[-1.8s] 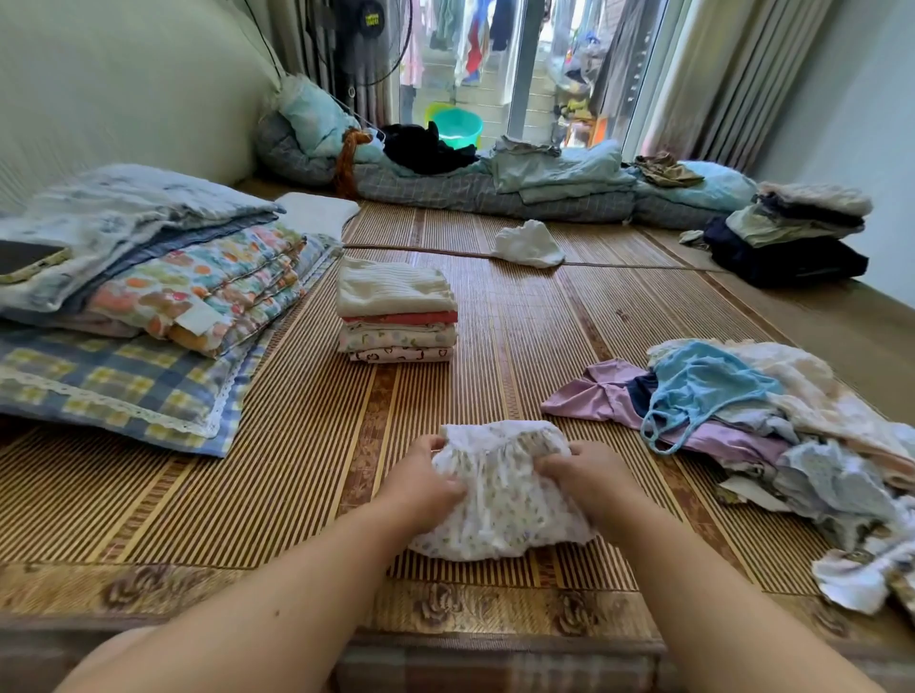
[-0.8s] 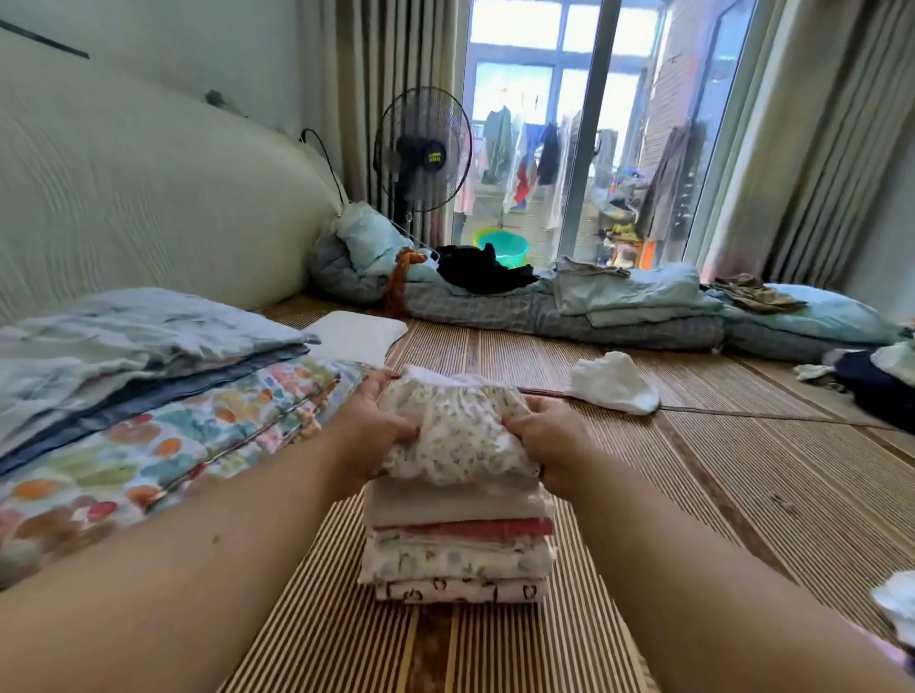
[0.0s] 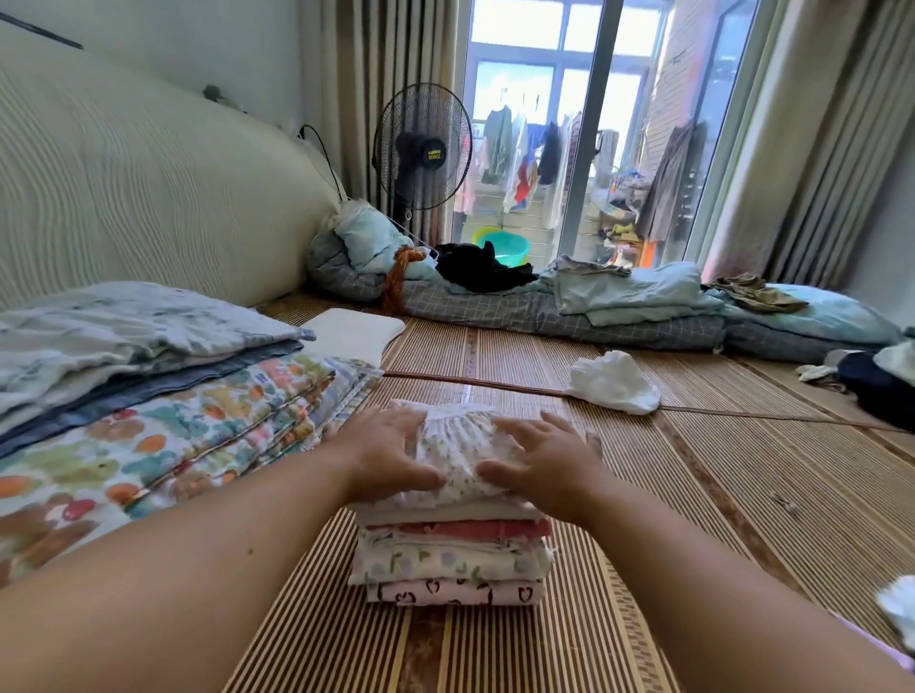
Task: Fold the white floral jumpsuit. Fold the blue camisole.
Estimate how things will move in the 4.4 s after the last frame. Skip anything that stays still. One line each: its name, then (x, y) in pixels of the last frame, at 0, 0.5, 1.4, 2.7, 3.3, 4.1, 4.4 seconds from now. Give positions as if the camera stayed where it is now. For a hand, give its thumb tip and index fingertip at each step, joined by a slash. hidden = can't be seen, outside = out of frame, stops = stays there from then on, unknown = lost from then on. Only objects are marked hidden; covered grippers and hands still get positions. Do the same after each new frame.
white floral jumpsuit: (457, 450) (440, 442) stops
left hand: (445, 472)/(426, 401) outside outside unknown
right hand: (473, 458)/(492, 411) outside outside unknown

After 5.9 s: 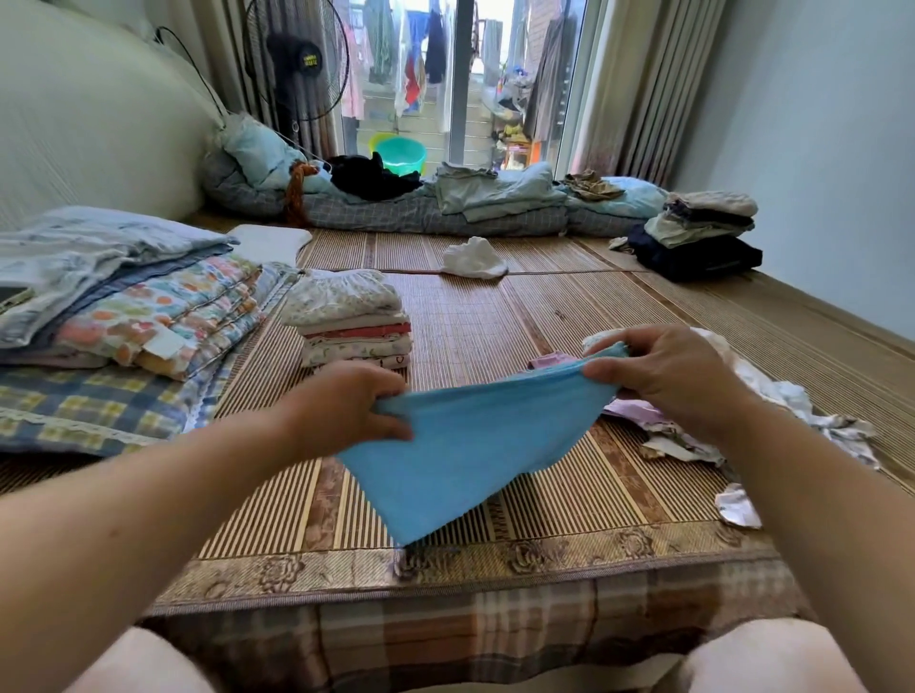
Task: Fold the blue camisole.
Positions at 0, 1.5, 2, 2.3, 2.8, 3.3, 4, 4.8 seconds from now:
blue camisole: (465, 443) (457, 434) (465, 484) (463, 440) stops
left hand: (412, 433)/(393, 422) (364, 446)/(354, 440) (366, 446)/(361, 450) (386, 377)/(382, 382) (419, 493)/(425, 466) (413, 482)/(426, 465) (391, 481)/(413, 460) (374, 355)/(384, 359)
right hand: (581, 368)/(581, 359) (570, 442)/(553, 442) (578, 432)/(565, 441) (545, 377)/(540, 381) (546, 436)/(535, 412) (499, 425)/(501, 431) (544, 495)/(531, 478) (556, 370)/(549, 375)

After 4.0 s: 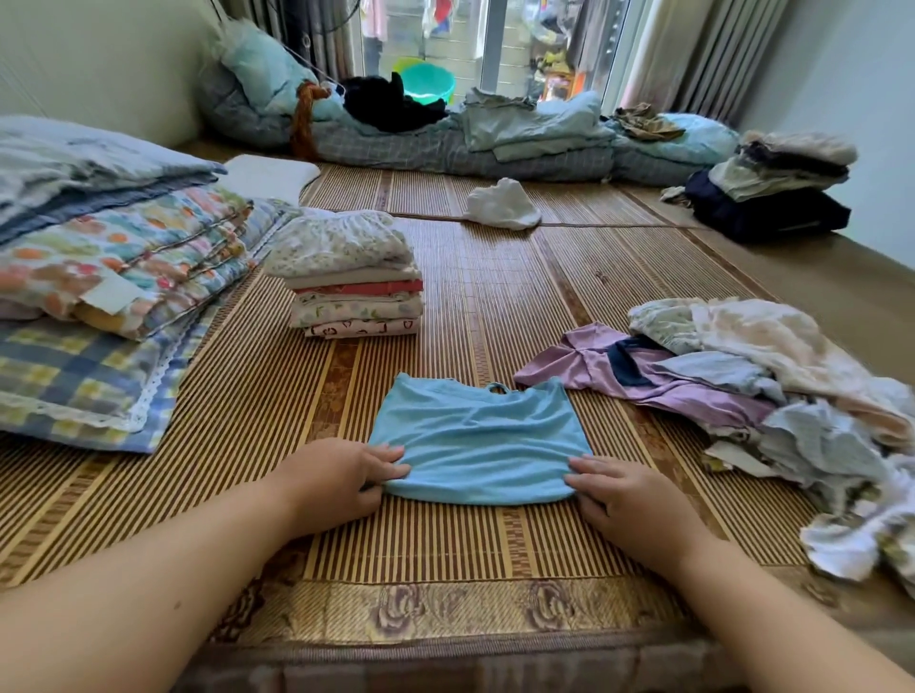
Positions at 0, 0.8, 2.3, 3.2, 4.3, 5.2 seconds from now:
blue camisole: (479, 443) (476, 451) (478, 481) (493, 497) (428, 353) (365, 229)
left hand: (387, 484)/(417, 457) (364, 328)/(378, 335) (380, 529)/(406, 525) (474, 421)/(464, 399) (390, 354)/(401, 311) (349, 227)/(334, 198)
right hand: (579, 512)/(563, 490) (617, 363)/(607, 369) (378, 617)/(405, 494) (541, 443)/(545, 427) (443, 339)/(440, 298) (386, 203)/(387, 194)

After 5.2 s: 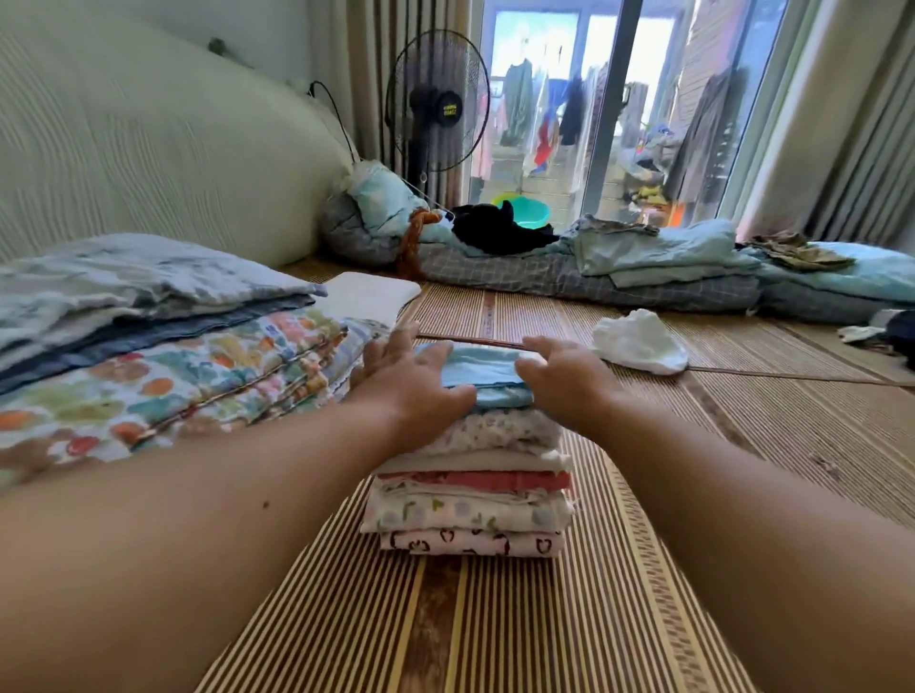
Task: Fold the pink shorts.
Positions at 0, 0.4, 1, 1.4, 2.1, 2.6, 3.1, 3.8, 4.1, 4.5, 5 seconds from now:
blue camisole: (483, 374) (463, 370) stops
pale pink shorts: outside outside outside outside outside hidden hidden hidden outside outside (727, 482)
left hand: (473, 383)/(453, 337) outside/(880, 576) outside outside unknown
right hand: (526, 350)/(524, 334) outside outside unknown

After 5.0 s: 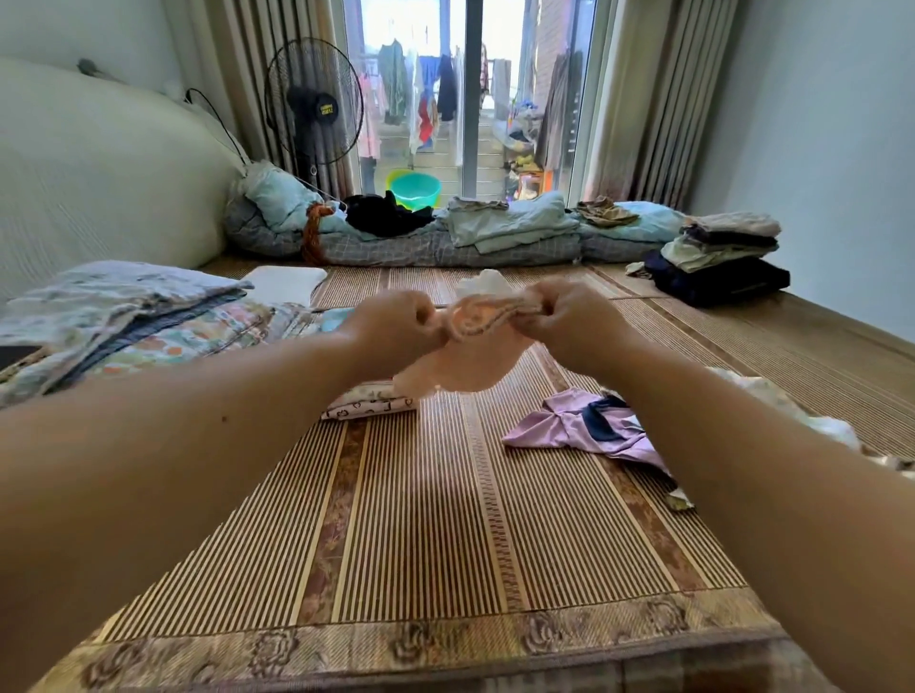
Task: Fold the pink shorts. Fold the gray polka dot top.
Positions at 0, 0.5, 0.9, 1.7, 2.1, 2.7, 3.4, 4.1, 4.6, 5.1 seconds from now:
pale pink shorts: (469, 347) (435, 550) (426, 482) (330, 412) (305, 483) stops
gray polka dot top: (745, 463) (745, 463) (745, 463) (745, 463) (745, 463) (730, 451) (769, 420) (647, 338) (532, 429) (551, 440)
left hand: (454, 326)/(431, 342) (423, 594)/(403, 602) (405, 433)/(398, 428) (341, 474)/(341, 431) (421, 463)/(421, 416) (710, 462)/(727, 428) (679, 370)/(679, 365) (644, 326)/(621, 334) (494, 219)/(503, 243) (625, 263)/(568, 209)
right hand: (513, 314)/(513, 315) (496, 589)/(497, 593) (474, 441)/(487, 410) (349, 479)/(365, 423) (422, 464)/(432, 416) (738, 467)/(745, 443) (879, 356)/(866, 361) (816, 18)/(805, 22) (734, 215)/(722, 210) (586, 290)/(576, 278)

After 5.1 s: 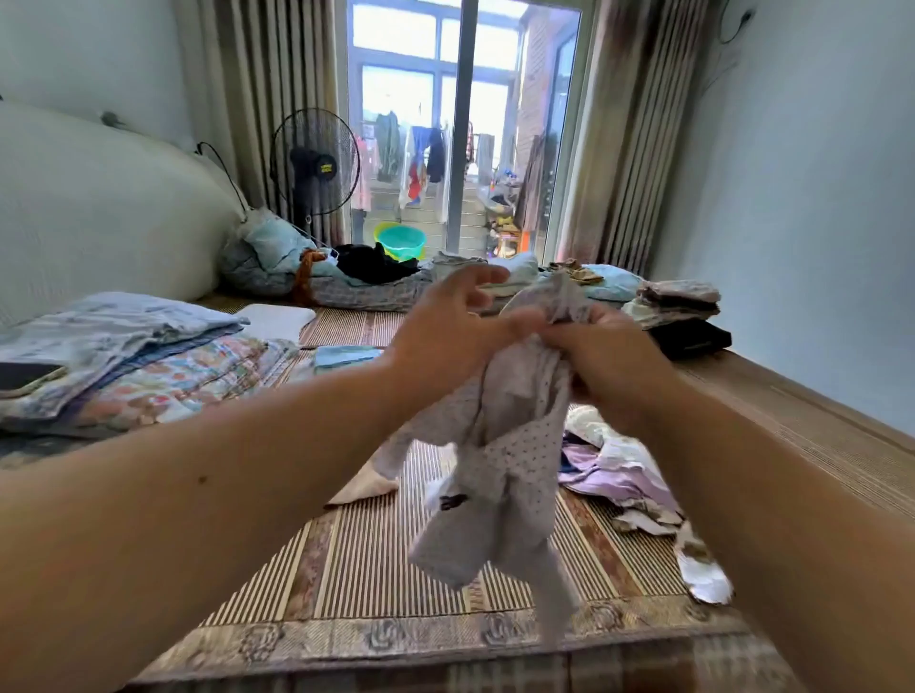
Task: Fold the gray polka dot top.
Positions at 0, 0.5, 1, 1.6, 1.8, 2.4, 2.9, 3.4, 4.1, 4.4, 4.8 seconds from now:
gray polka dot top: (503, 443) (603, 408) (474, 518) (471, 504) (506, 494) (531, 471) (498, 522) (500, 526) (496, 540) (498, 526) (502, 523)
left hand: (550, 317)/(517, 279) (547, 501)/(548, 503) (491, 426)/(489, 434) (450, 376)/(479, 348) (395, 346)/(380, 353) (415, 324)/(407, 339) (452, 415)/(439, 422) (417, 452)/(404, 448) (461, 461)/(447, 461) (455, 429)/(453, 431) (426, 503)/(428, 498)
right hand: (530, 334)/(523, 326) (655, 271)/(638, 264) (576, 487)/(581, 447) (563, 433)/(580, 422) (595, 370)/(614, 385) (640, 327)/(643, 350) (547, 427)/(551, 434) (576, 457)/(582, 458) (536, 472)/(550, 468) (546, 434)/(553, 426) (576, 526)/(578, 521)

